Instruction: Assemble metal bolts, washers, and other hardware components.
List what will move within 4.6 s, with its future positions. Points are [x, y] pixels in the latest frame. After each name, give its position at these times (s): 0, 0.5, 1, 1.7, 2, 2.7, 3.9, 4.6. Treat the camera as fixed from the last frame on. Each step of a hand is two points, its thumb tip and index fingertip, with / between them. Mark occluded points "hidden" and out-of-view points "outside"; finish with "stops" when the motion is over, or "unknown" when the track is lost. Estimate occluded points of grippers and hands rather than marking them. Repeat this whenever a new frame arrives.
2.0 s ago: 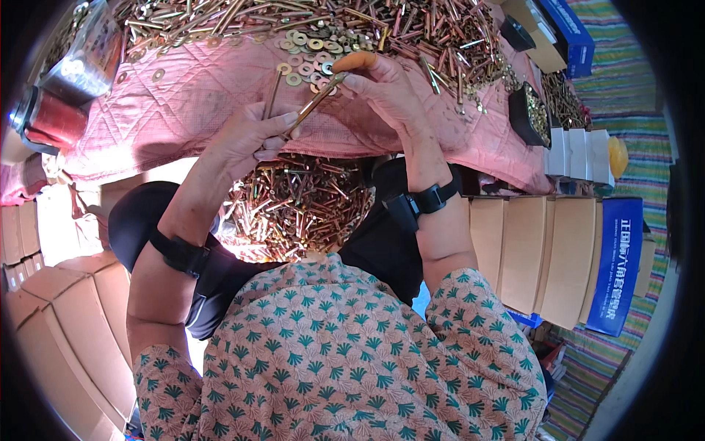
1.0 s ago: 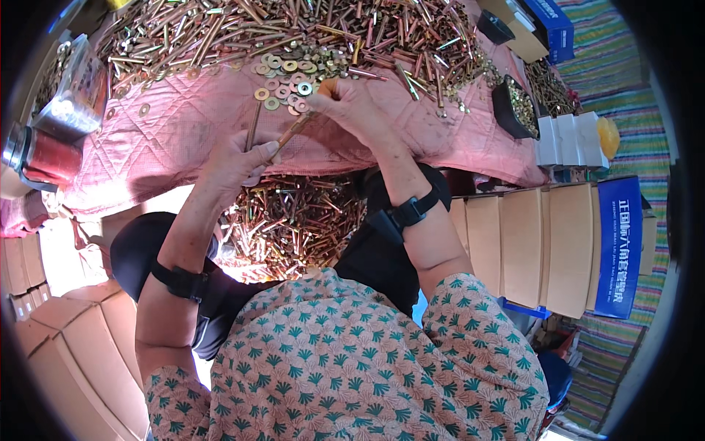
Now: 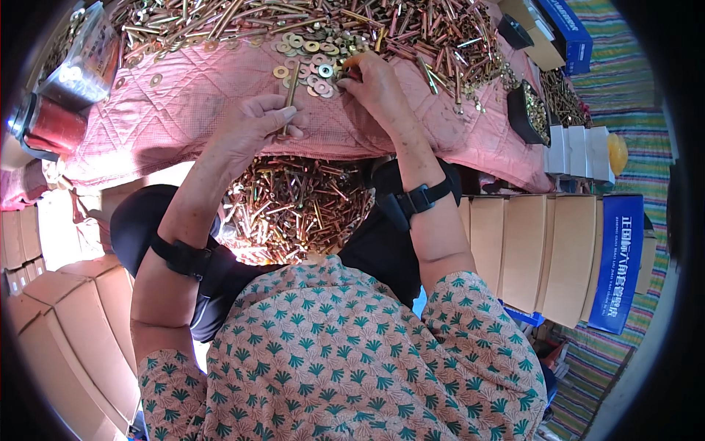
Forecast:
long brass-colored bolt: [290, 99] [309, 106] [302, 103] [300, 112] [303, 108] [289, 90] [304, 95] [310, 105]
copper-colored metal sleeve: hidden [360, 72] [354, 69] [329, 91] [320, 94] [294, 80] [308, 89] [313, 101]
left hand: [292, 110]/[300, 107] [309, 117]/[316, 116] [299, 114]/[303, 109] [292, 121]/[293, 114] [298, 118]/[299, 110] [283, 100]/[289, 91] [292, 107]/[298, 102] [291, 116]/[299, 118]
right hand: [344, 79]/[345, 65] [331, 79]/[334, 73] [342, 77]/[340, 67] [345, 82]/[343, 51] [313, 97]/[310, 67] [354, 68]/[358, 59] [342, 68]/[334, 58] [342, 80]/[335, 66]

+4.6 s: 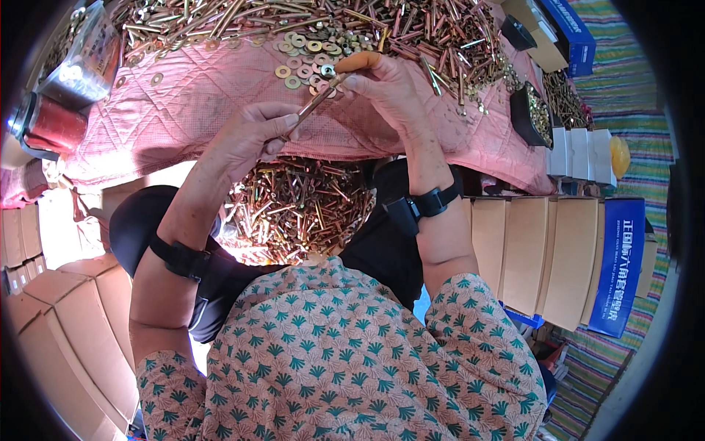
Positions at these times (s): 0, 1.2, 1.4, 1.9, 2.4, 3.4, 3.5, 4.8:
small metal nut: [343, 76] [330, 84] [334, 84] hidden hidden hidden hidden hidden
left hand: [294, 116]/[302, 118] [291, 117]/[297, 117] [291, 116]/[297, 116] [299, 127]/[308, 134] [289, 125]/[297, 125] [301, 29]/[305, 23] [301, 32]/[306, 23] [217, 24]/[211, 19]
right hand: [346, 80]/[339, 66] [328, 79]/[324, 69] [329, 83]/[325, 75] [392, 51]/[383, 43] [384, 51]/[382, 39] [371, 72]/[371, 67] [372, 73]/[372, 68] [361, 68]/[362, 68]

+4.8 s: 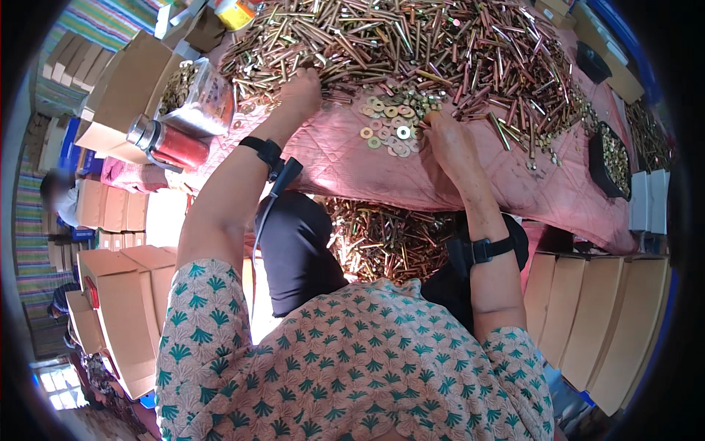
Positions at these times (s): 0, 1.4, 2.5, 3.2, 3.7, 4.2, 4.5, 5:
bunch of long bolts: hidden [272, 99] [249, 198] [229, 199] [97, 288] [106, 305] [111, 315] [121, 331]
left hand: [314, 84]/[309, 79] [279, 121]/[275, 117] [245, 184]/[255, 178] [240, 190]/[247, 185] [106, 288]/[84, 272] [363, 148]/[393, 119] [421, 147]/[468, 131] [125, 326]/[114, 304]
right hand: [434, 127]/[435, 127] [430, 115]/[430, 106] [415, 115]/[411, 98] [440, 116]/[441, 98] [430, 124]/[440, 103] [426, 119]/[425, 116] [428, 133]/[429, 109] [113, 241]/[68, 202]

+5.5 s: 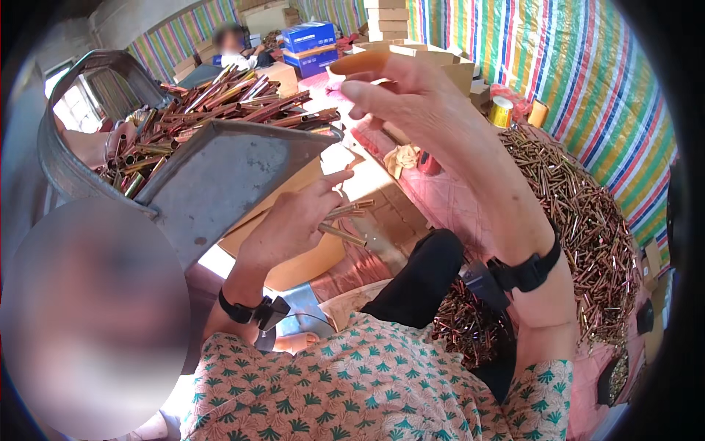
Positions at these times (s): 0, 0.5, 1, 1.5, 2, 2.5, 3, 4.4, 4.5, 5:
bunch of long bolts: [344, 220] [361, 235] [426, 213] [443, 211] [508, 209] [527, 226] [527, 239] [523, 248] stops
long copper-colored sleeve: hidden [300, 59] [527, 164] [562, 224] hidden hidden hidden hidden hidden hidden
pinkish metal sleeve: hidden hidden hidden hidden hidden [605, 275] [603, 279] [574, 315] stops
left hand: [319, 219]/[342, 203] [346, 234]/[365, 221] [434, 230]/[436, 229] [452, 223]/[453, 217] [514, 217]/[515, 217] [533, 227]/[538, 227] [532, 239]/[536, 240] [530, 247]/[531, 250] stops
right hand: [348, 91]/[342, 78] [345, 34]/[339, 27] [551, 170]/[551, 151] [580, 214]/[581, 202] [611, 262]/[618, 256] [599, 281]/[605, 275] [597, 287]/[606, 286] [586, 312]/[588, 310] stops

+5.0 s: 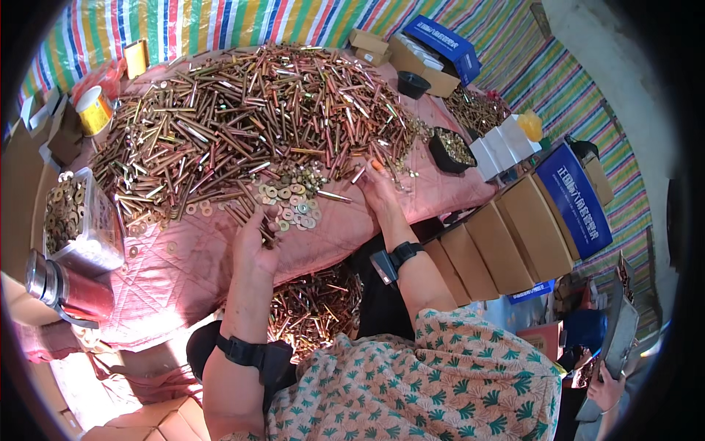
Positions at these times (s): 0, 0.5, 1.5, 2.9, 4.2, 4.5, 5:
pinkish metal sleeve: [359, 174] [355, 173] [358, 175] [359, 174] [357, 173] [359, 172] [377, 135]
left hand: [258, 207]/[263, 206] [258, 207]/[263, 205] [269, 206]/[274, 207] [273, 207]/[275, 206] stops
right hand: [368, 162]/[365, 155] [364, 162]/[364, 159] [368, 163]/[367, 157] [366, 164]/[365, 157] [364, 163]/[363, 157] [366, 164]/[365, 157] [367, 134]/[365, 131]

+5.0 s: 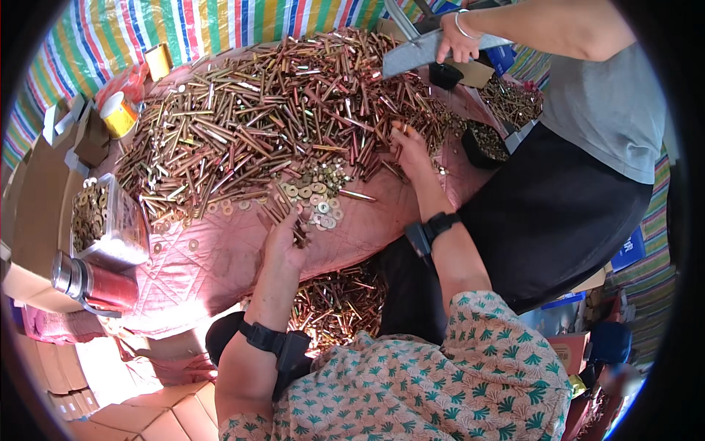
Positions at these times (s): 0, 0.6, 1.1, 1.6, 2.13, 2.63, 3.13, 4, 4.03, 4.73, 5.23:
bunch of long bolts: [284, 214] [289, 213] [287, 216] [300, 222] hidden hidden hidden [285, 215] [287, 214] [281, 206] [279, 205]
left hand: [295, 207]/[297, 207] [297, 211]/[300, 211] [295, 216]/[298, 212] [310, 219]/[314, 218] [341, 219]/[345, 207] [317, 212]/[322, 211] [291, 202]/[293, 203] [293, 212]/[294, 212] [294, 212]/[295, 211] [289, 208]/[291, 206] [284, 205]/[290, 204]
right hand: [393, 129]/[391, 125] [396, 103]/[395, 96] [382, 56]/[386, 50] [356, 49]/[357, 42] [327, 84]/[320, 72] [322, 96]/[317, 82] [365, 138]/[359, 136] [414, 235]/[415, 232] [420, 234]/[420, 229] [415, 227]/[415, 219] [413, 224]/[413, 217]

